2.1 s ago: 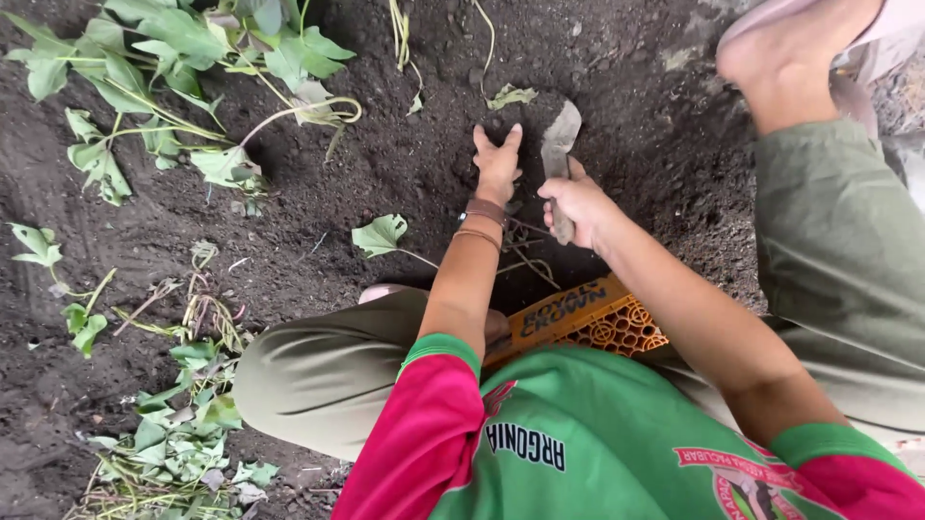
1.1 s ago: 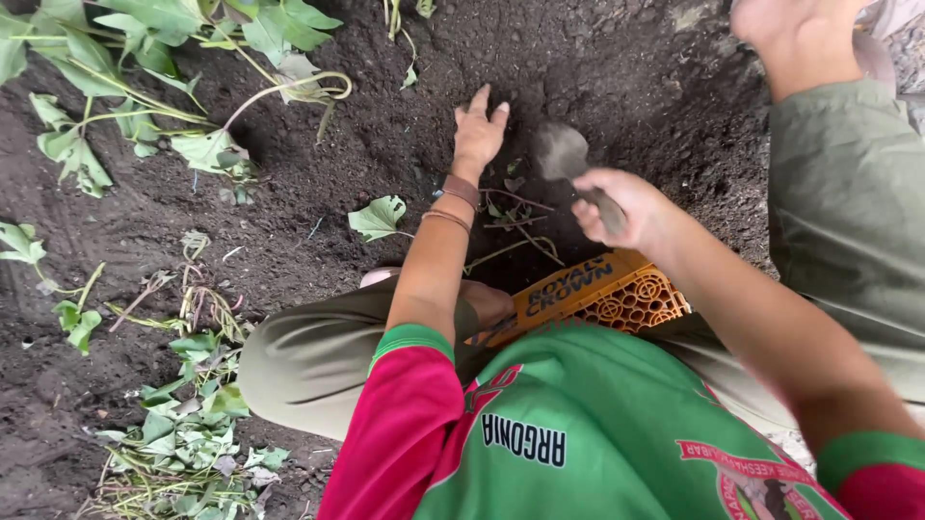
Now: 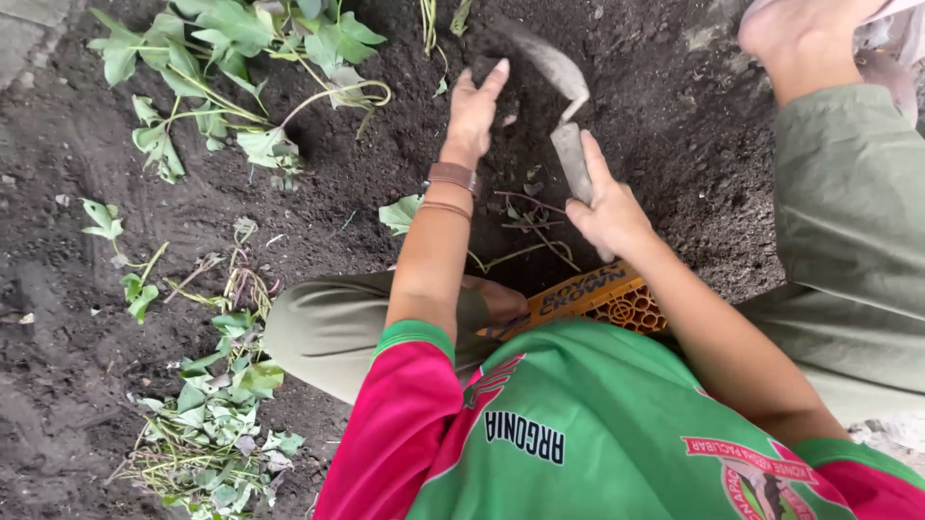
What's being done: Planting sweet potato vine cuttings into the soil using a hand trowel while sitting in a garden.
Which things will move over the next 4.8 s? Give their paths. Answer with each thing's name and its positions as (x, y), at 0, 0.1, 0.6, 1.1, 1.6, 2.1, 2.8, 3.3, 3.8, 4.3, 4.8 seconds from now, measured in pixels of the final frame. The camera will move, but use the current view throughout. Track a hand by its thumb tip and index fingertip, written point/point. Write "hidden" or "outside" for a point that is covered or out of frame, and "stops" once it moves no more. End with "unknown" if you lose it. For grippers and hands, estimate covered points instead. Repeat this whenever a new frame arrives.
metal hand trowel: (568, 116) (562, 128) (579, 172) (563, 217) (558, 222) (603, 315) (526, 223) (631, 157) (583, 129) (629, 30) (574, 74)
left hand: (507, 66)/(487, 68) (492, 72)/(466, 68) (466, 111)/(450, 86) (457, 120)/(465, 127) (434, 134)/(456, 138) (384, 151)/(384, 146) (837, 138)/(827, 99) (504, 117)/(489, 109) (529, 106)/(502, 80) (505, 57)/(483, 50) (488, 63)/(477, 55)
right hand: (572, 204)/(587, 134) (570, 206)/(583, 138) (583, 271)/(599, 195) (574, 301)/(586, 224) (568, 308)/(581, 234) (603, 351)/(600, 307) (558, 291)/(563, 287) (624, 158)/(629, 168) (563, 160)/(584, 140) (598, 110)/(646, 37) (582, 140)/(602, 74)

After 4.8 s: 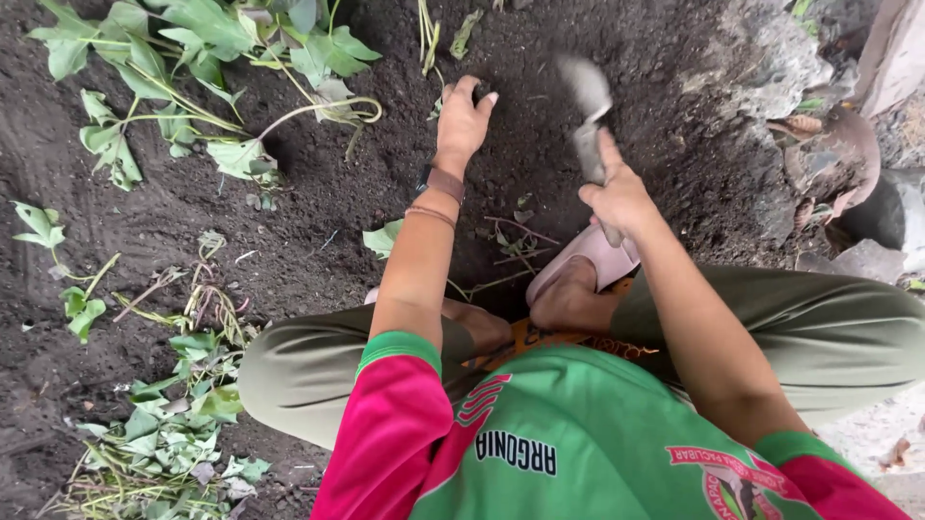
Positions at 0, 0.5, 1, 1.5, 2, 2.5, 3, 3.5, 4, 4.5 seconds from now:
metal hand trowel: (590, 123) (562, 133) (472, 206) (428, 262) (371, 267) (384, 265) (388, 292) (378, 251) (368, 198) (388, 241)
orange plastic crate: (571, 341) (571, 341) (571, 341) (571, 341) (571, 341) (571, 341) (571, 341) (571, 341) (536, 352) (517, 380)
left hand: (493, 94)/(480, 82) (440, 142)/(431, 131) (370, 215)/(372, 208) (402, 233)/(390, 232) (335, 253)/(341, 246) (248, 254)/(256, 248) (221, 280)/(231, 295) (356, 210)/(366, 217) (351, 161)/(356, 175) (373, 197)/(384, 208)
right hand: (594, 191)/(617, 125) (574, 211)/(578, 142) (505, 273)/(494, 211) (459, 305)/(446, 254) (417, 306)/(384, 265) (432, 301)/(410, 260) (424, 328)/(420, 294) (436, 290)/(426, 264) (538, 382)/(537, 383) (530, 383)/(525, 396)

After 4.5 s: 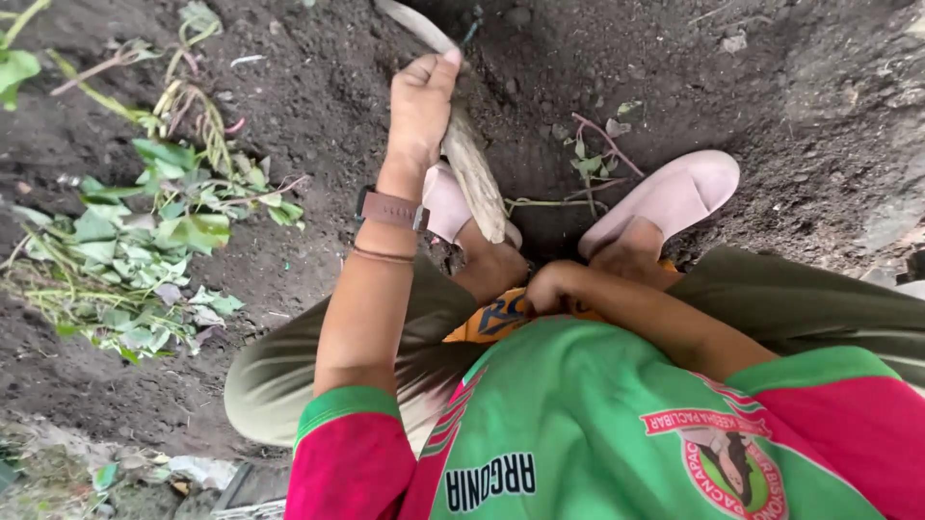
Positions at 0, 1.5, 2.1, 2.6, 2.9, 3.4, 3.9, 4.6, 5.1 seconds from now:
metal hand trowel: (455, 123) (586, 271) (508, 193) (465, 206) (449, 208) (456, 205) (434, 204) (461, 240) (466, 206)
orange plastic crate: (528, 311) (597, 306) stops
vine cutting with one leaf: (520, 202) (520, 202) (476, 172) (331, 134) (303, 127) (260, 117) stops
bare green vine stem: hidden hidden hidden (430, 241) (430, 241) (447, 205) (289, 208) (267, 174) (267, 174)
left hand: (453, 50)/(463, 73) (400, 215)/(415, 195) (477, 189)/(483, 189) (264, 163)/(265, 140) (198, 178)/(175, 179) (469, 185)/(468, 181) (330, 137)/(311, 139) (358, 95)/(339, 80) (406, 119)/(375, 110)
right hand: (543, 320)/(529, 327) (606, 323)/(615, 258) (529, 252)/(527, 190) (518, 255)/(479, 211) (489, 270)/(470, 212) (487, 261)/(478, 206) (501, 235)/(447, 213) (487, 294)/(492, 233) (464, 208)/(470, 220)

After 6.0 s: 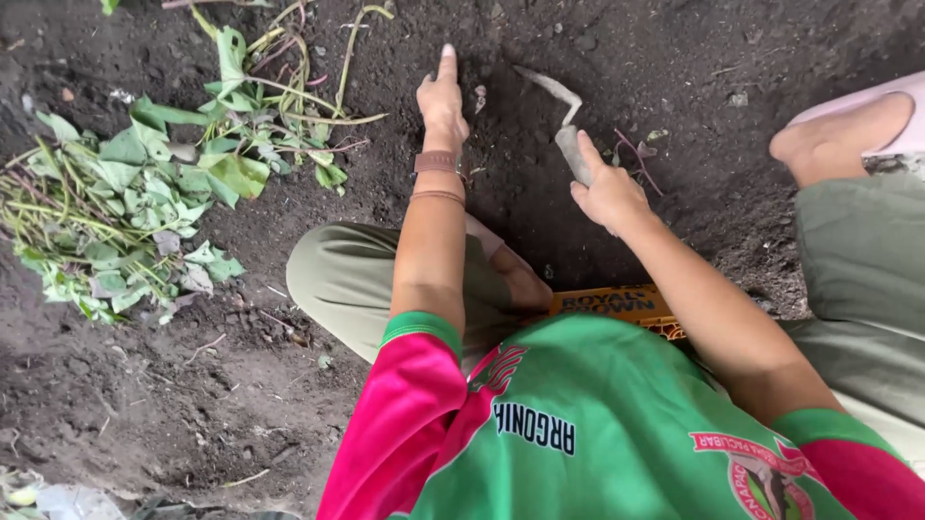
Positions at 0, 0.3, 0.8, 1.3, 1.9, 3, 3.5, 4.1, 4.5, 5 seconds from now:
metal hand trowel: (568, 121) (592, 119) (656, 113) (638, 199) (591, 183) (613, 145) (639, 135) (672, 169) (635, 183) (628, 171)
purple vine sprig with wilted leaves: (636, 157) (636, 157) (634, 161) (403, 97) (282, 134) stops
left hand: (451, 50)/(430, 77) (488, 77)/(473, 54) (604, 193)/(622, 170) (392, 125)/(384, 122) (550, 115)/(518, 72) (564, 58)/(540, 65) (555, 71)/(545, 64) (543, 87)/(544, 80) (571, 106)/(571, 104) (581, 127)/(595, 86)
right hand: (575, 185)/(581, 129) (605, 172)/(611, 122) (668, 186)/(675, 130) (656, 231)/(645, 204) (603, 193)/(594, 202) (618, 161)/(611, 167) (626, 198)/(647, 151) (664, 219)/(678, 187) (634, 179)/(631, 196) (631, 182)/(625, 168)

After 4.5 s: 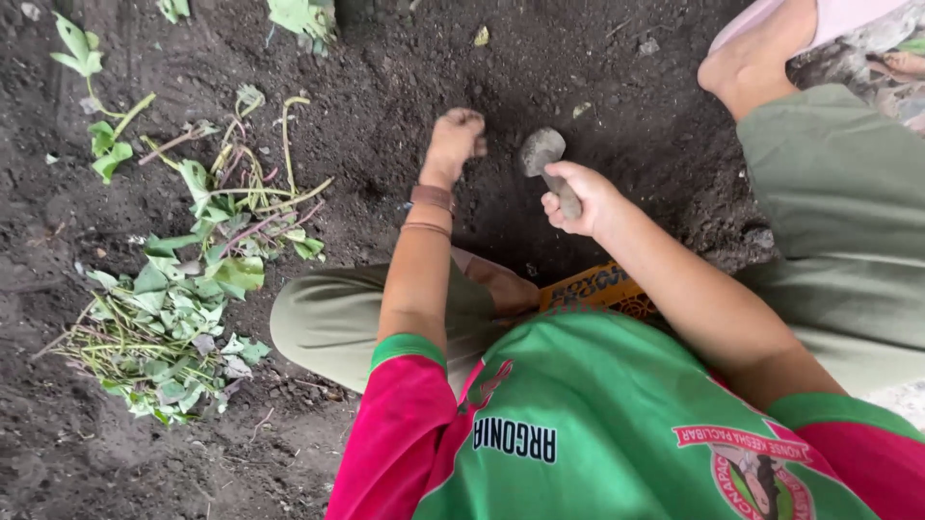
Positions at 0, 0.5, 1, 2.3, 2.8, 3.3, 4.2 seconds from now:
metal hand trowel: (552, 169) (544, 159) (579, 90) (586, 101) (538, 205) (458, 247) (417, 183)
left hand: (478, 118)/(480, 115) (493, 133)/(494, 92) (479, 72)/(469, 61) (453, 61)/(459, 58) (391, 118)/(384, 128) (182, 329)/(173, 322) (321, 185)/(316, 187)
right hand: (547, 166)/(556, 181) (546, 170)/(544, 156) (580, 163)/(596, 105) (586, 167)/(601, 109) (551, 267)/(562, 202) (487, 276)/(471, 245) (419, 212)/(431, 181)

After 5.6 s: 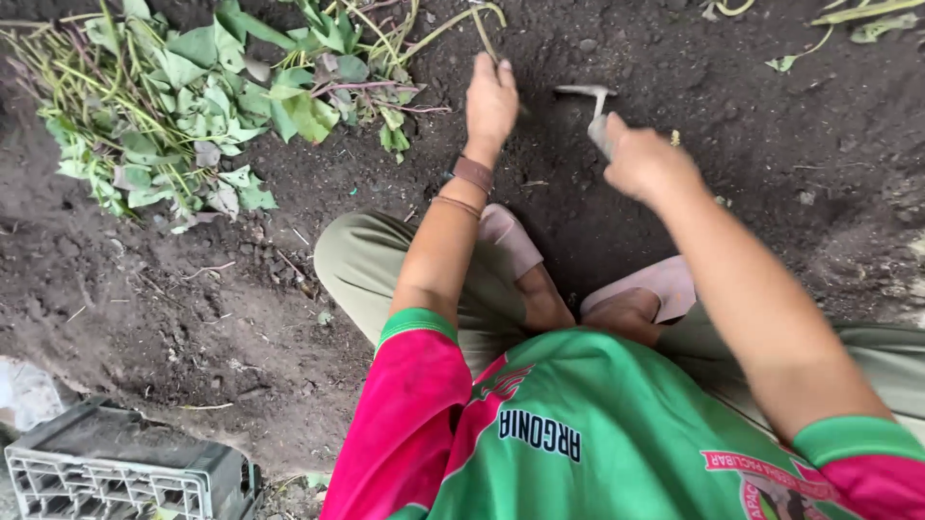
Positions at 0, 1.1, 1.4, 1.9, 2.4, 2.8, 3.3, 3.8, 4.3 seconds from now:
metal hand trowel: (598, 113) (589, 102) (596, 125) (636, 132) (633, 174) (655, 190) (618, 136) (630, 94) (637, 88)
vine cutting with one leaf: (441, 29) (444, 36) (466, 58) (464, 67) (448, 74) (464, 79) (526, 61) (537, 55) (538, 59)
bare green vine stem: (494, 58) (470, 30) (491, 53) (498, 67) (495, 84) (510, 96) (536, 85) (546, 75) (547, 86)
left hand: (504, 64)/(500, 72) (447, 24)/(444, 35) (474, 48)/(472, 47) (485, 59)/(484, 55) (478, 80)/(470, 64) (515, 96)/(503, 82) (542, 91)/(535, 81) (544, 81)/(536, 68) (548, 90)/(537, 77)
right hand: (623, 170)/(611, 117) (617, 162)/(596, 112) (613, 187)/(600, 128) (638, 205)/(650, 138) (630, 250)/(648, 182) (649, 270)/(671, 196) (613, 186)/(621, 145) (630, 137)/(632, 90) (638, 125)/(641, 80)

